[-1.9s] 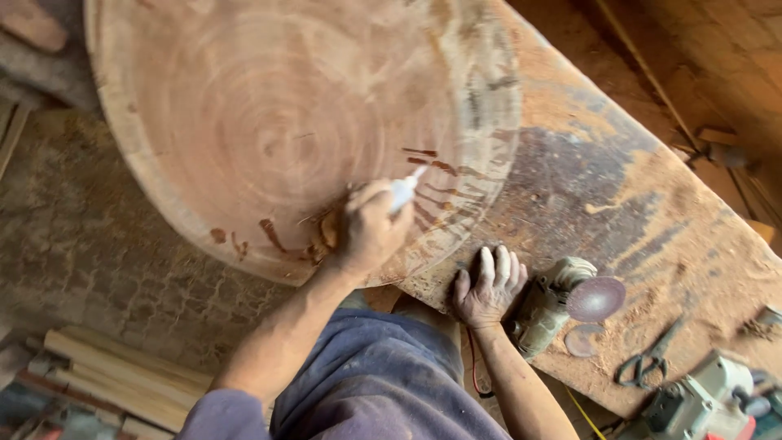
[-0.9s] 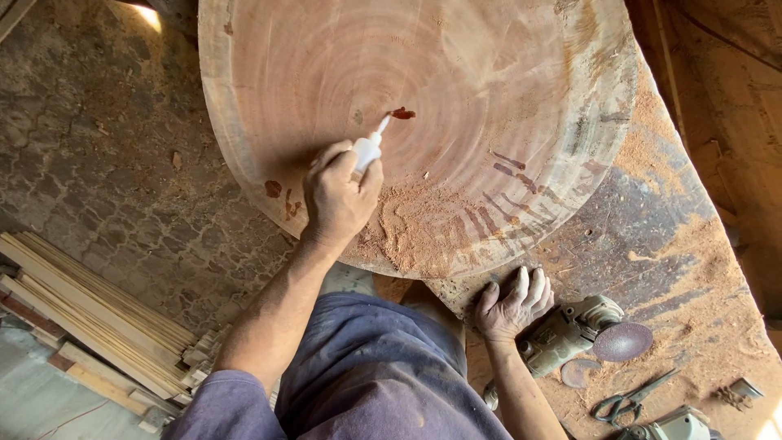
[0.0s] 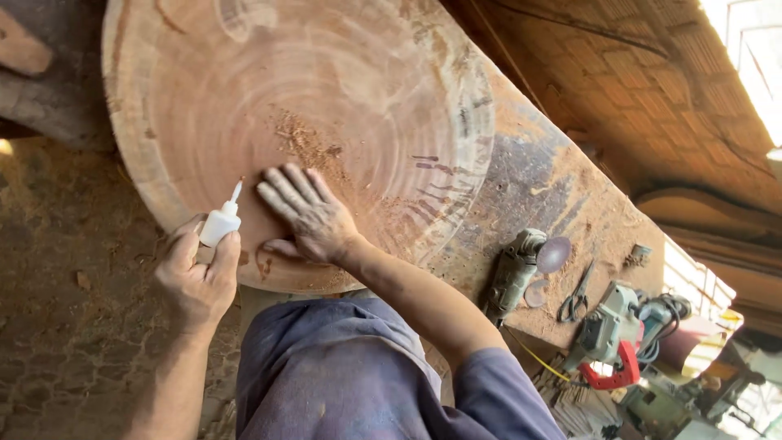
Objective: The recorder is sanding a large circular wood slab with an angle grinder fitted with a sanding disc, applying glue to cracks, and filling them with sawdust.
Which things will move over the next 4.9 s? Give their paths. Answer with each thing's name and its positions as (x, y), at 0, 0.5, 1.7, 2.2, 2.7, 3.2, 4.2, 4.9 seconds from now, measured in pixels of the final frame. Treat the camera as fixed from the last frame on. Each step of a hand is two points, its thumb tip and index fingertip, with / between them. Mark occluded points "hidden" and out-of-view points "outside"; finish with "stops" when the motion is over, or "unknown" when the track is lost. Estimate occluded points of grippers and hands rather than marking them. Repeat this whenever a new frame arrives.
small white glue bottle: (220, 226) (403, 161) (469, 80) (467, 93) (480, 90) (468, 125) (337, 126) (351, 64)
left hand: (233, 231)/(220, 226) (408, 164)/(401, 163) (475, 88)/(465, 76) (468, 106)/(466, 79) (481, 107)/(480, 85) (472, 132)/(462, 132) (348, 131)/(340, 135) (359, 70)/(346, 78)
right hand: (268, 248)/(266, 182) (414, 208)/(427, 166) (480, 108)/(482, 77) (529, 74)/(534, 96) (471, 141)/(512, 107) (430, 184)/(452, 145) (390, 165)/(413, 104) (389, 139)/(398, 90)

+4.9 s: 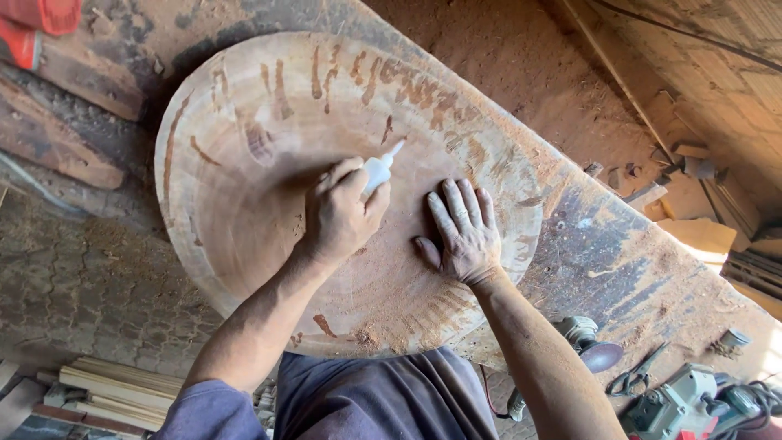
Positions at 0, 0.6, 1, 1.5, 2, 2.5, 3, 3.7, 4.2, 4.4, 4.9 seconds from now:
small white glue bottle: (375, 172) (377, 154) (274, 264) (166, 278) (234, 179) (357, 114) (379, 115) (352, 336) (492, 407) (500, 395) (509, 379)
left hand: (384, 178)/(368, 188) (387, 165)/(371, 175) (283, 265)/(276, 262) (182, 279)/(174, 283) (246, 185)/(232, 194) (363, 120)/(340, 132) (378, 123)/(361, 131) (346, 353)/(357, 322) (477, 423)/(501, 394) (487, 416)/(505, 381) (501, 399)/(517, 362)
right hand: (415, 238)/(428, 192) (417, 239)/(429, 194) (403, 242)/(413, 196) (404, 244)/(418, 198) (407, 241)/(431, 188) (419, 240)/(443, 188) (422, 236)/(447, 184) (398, 308)/(423, 283) (579, 378)/(591, 378) (581, 337)/(621, 352) (598, 303)/(661, 304)

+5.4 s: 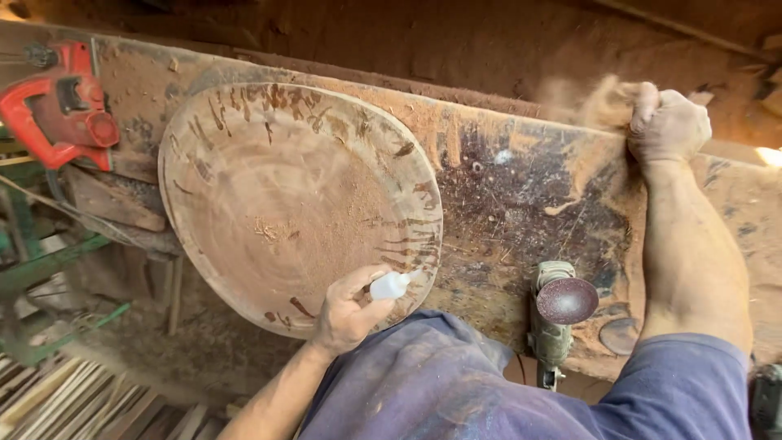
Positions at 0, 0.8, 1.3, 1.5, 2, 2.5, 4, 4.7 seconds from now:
small white glue bottle: (389, 286) (346, 276) (367, 292) (323, 285) (260, 273) (255, 238) (190, 155) (209, 122)
loose round sanding disc: (620, 335) (617, 312) (616, 299) (625, 323) (361, 204) (393, 213) hidden (358, 153)
left hand: (396, 300)/(397, 276) (346, 293)/(342, 265) (370, 309)/(365, 281) (327, 303)/(320, 277) (265, 288)/(265, 264) (261, 247)/(264, 227) (198, 168)/(191, 155) (217, 127)/(210, 133)
right hand: (637, 85)/(650, 112) (613, 305)/(622, 299) (614, 298)/(653, 306) (604, 306)/(613, 307) (373, 199)/(359, 181) (404, 218)/(411, 192) (351, 142)/(342, 103) (380, 175)/(369, 144)

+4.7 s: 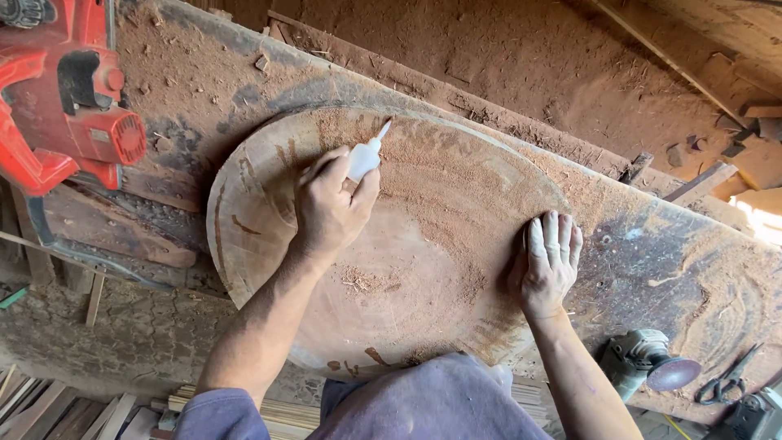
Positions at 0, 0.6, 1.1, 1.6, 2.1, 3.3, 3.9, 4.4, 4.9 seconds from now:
small white glue bottle: (362, 160) (398, 163) (428, 189) (521, 215) (532, 220) (267, 277) (203, 307) (212, 319) (273, 341)
loose round sanding disc: (532, 235) (534, 240) (539, 263) (543, 286) (548, 280) hidden hidden hidden hidden
left hand: (371, 167)/(361, 174) (408, 173)/(393, 183) (433, 199)/(429, 194) (527, 222)/(516, 228) (537, 227)/(524, 236) (275, 284)/(266, 273) (208, 320)/(201, 305) (218, 334)/(207, 316) (280, 355)/(271, 338)
right hand: (520, 244)/(527, 216) (528, 248)/(536, 219) (478, 193)/(481, 166) (533, 289)/(549, 271) (539, 281)/(557, 263) (440, 188)/(413, 167) (292, 216)/(294, 195) (304, 177)/(289, 153) (522, 230)/(513, 205)

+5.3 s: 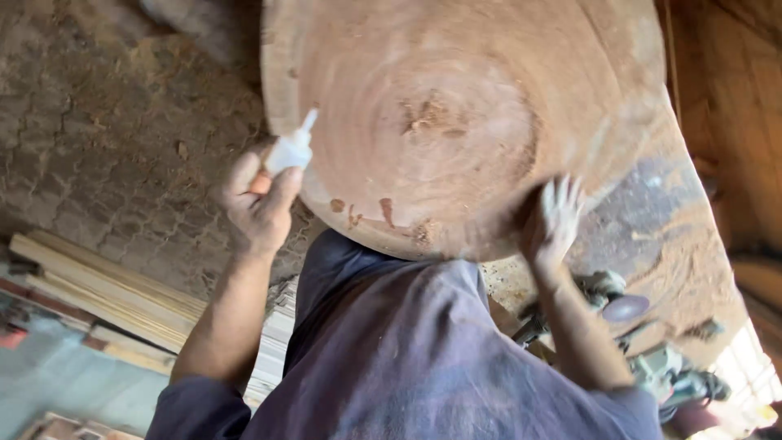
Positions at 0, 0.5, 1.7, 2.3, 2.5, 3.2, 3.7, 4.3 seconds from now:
small white glue bottle: (288, 154) (255, 218) (258, 58) outside outside outside outside outside
loose round sanding disc: hidden hidden hidden outside (624, 15) (617, 14) outside (614, 35)
left hand: (292, 169)/(286, 157) (264, 228)/(258, 219) (274, 64)/(264, 51) outside outside (381, 3)/(357, 10) outside outside
right hand: (541, 204)/(543, 177) (490, 36)/(468, 14) outside outside (605, 31)/outside (596, 36)/outside outside (611, 56)/(635, 6)

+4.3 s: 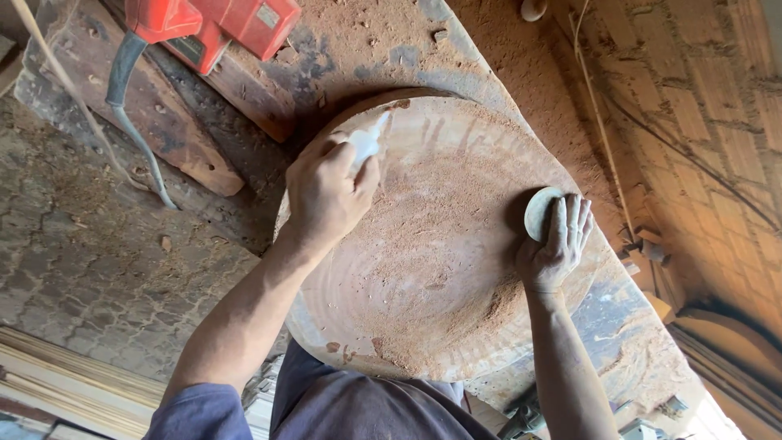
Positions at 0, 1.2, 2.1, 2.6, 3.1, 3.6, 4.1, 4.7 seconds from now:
small white glue bottle: (362, 145) (399, 260) (408, 356) (341, 419) (424, 424) (446, 377) (478, 392) (473, 377)
loose round sanding disc: (542, 214) (588, 276) (484, 325) (366, 370) (473, 370) (546, 359) (534, 351) (545, 359)
left hand: (370, 151)/(362, 167) (395, 273)/(401, 257) (405, 366)/(409, 350) (349, 423)/(335, 411) (431, 427)/(426, 418) (448, 382)/(444, 376) (480, 398)/(466, 403) (472, 384)/(461, 386)
right hand: (543, 226)/(555, 197) (567, 281)/(583, 264) (483, 330)/(488, 325) (379, 378)/(370, 367) (475, 367)/(472, 357) (543, 365)/(548, 354) (519, 357)/(539, 348) (538, 360)/(550, 352)

